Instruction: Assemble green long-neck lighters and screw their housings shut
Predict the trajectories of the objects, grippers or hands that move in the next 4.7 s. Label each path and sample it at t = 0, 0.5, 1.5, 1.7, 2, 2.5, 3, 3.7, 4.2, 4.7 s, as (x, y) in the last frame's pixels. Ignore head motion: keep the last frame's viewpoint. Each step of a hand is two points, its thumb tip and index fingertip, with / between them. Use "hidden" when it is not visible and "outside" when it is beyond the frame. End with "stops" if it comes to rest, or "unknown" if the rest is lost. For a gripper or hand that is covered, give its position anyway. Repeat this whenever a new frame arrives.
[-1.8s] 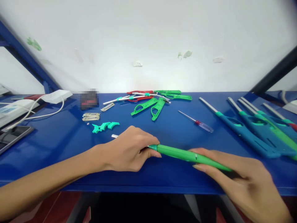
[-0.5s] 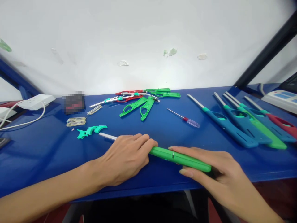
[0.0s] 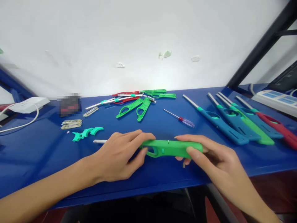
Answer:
left hand: (145, 149)/(154, 140) (152, 158)/(153, 137) (150, 154)/(147, 153) (150, 153)/(149, 152) (151, 153)/(148, 152) (150, 153)/(148, 152) (150, 153)/(148, 152) (149, 154)/(147, 155) (148, 153)/(147, 155) (145, 152)/(148, 153)
right hand: (183, 148)/(175, 141) (209, 143)/(179, 137) (176, 157)/(173, 145) (176, 156)/(172, 145) (175, 156)/(172, 144) (175, 157)/(174, 145) (176, 157)/(174, 145) (176, 158)/(175, 147) (175, 160)/(174, 149) (174, 161)/(173, 149)

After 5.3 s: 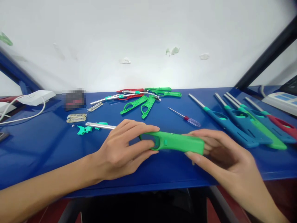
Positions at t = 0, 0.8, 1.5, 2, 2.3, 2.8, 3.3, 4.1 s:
green long-neck lighter: (151, 139) (154, 144) (154, 144) (153, 145) (153, 145) (152, 148) (148, 155) (147, 157)
left hand: (154, 148)/(154, 146) (156, 150)/(159, 139) (155, 149)/(160, 140) (155, 149)/(159, 140) (155, 150)/(160, 141) (155, 153)/(163, 141) (161, 164)/(164, 151) (160, 166)/(164, 152)
right hand: (188, 153)/(190, 137) (187, 158)/(189, 154) (192, 160)/(188, 152) (198, 162)/(190, 150) (199, 162)/(192, 150) (189, 165)/(186, 151) (187, 170)/(181, 158) (184, 168)/(175, 156)

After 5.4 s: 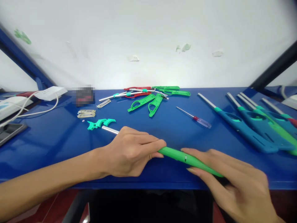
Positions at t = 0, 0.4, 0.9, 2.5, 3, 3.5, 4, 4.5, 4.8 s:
green long-neck lighter: (163, 151) (165, 150) (170, 151) (166, 152) (165, 152) (172, 154) (165, 138) (163, 142) (161, 143)
left hand: (161, 151)/(168, 150) (163, 152)/(169, 139) (165, 150)/(170, 140) (164, 149)/(175, 142) (162, 148)/(175, 142) (168, 161)/(175, 141) (161, 143)/(162, 132) (161, 144)/(163, 138) (161, 145)/(164, 140)
right hand: (192, 165)/(184, 152) (193, 159)/(186, 155) (195, 172)/(183, 146) unknown

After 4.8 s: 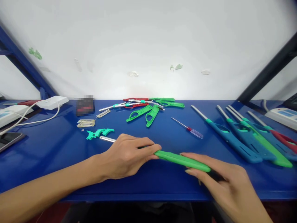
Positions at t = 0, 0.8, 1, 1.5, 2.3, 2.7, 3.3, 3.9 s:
green long-neck lighter: (157, 153) (156, 152) (157, 154) (157, 154) (156, 157) (155, 159) (154, 162) (153, 162)
left hand: (156, 155)/(160, 150) (160, 160)/(165, 143) (160, 159)/(164, 147) (160, 160)/(159, 154) (163, 164)/(168, 153) (164, 167)/(168, 157) (168, 171)/(169, 159) (167, 169)/(169, 159)
right hand: (189, 167)/(183, 159) (187, 169)/(182, 151) (189, 168)/(183, 153) (189, 170)/(183, 157) (188, 173)/(182, 162) (187, 173)/(181, 163) (186, 175)/(179, 164) (186, 174)/(179, 163)

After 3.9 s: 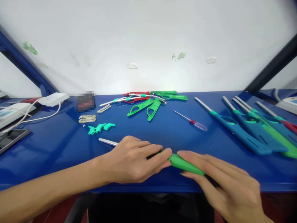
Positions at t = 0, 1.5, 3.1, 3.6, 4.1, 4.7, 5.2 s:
green long-neck lighter: (154, 155) (153, 147) (154, 149) (151, 150) (152, 151) (154, 150) (148, 146)
left hand: (169, 162)/(171, 152) (162, 153)/(170, 151) (163, 161)/(167, 154) (159, 160)/(162, 158) (165, 160)/(166, 157) (163, 158)/(167, 153) (163, 151)/(171, 152)
right hand: (189, 166)/(181, 156) (205, 150)/(188, 141) (93, 115)/(94, 109) (92, 118)/(92, 112) (94, 120)/(94, 113) (135, 100)/(143, 107) (199, 137)/(202, 149)

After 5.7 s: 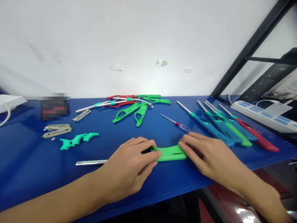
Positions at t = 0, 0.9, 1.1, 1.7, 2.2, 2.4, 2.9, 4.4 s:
small screw: hidden hidden hidden (183, 149) (188, 152) stops
left hand: (155, 160)/(162, 160) (156, 159)/(163, 159) (156, 159)/(162, 159) (156, 159)/(163, 159) (167, 161)/(165, 156) (172, 159)/(173, 150) (171, 157)/(175, 146) (166, 156)/(170, 151)
right hand: (181, 145)/(181, 151) (181, 147)/(184, 154) (178, 147)/(191, 156) (182, 149)/(180, 144) (180, 155)/(177, 150) (179, 156)/(178, 151) (180, 157)/(177, 149) (181, 157)/(174, 147)

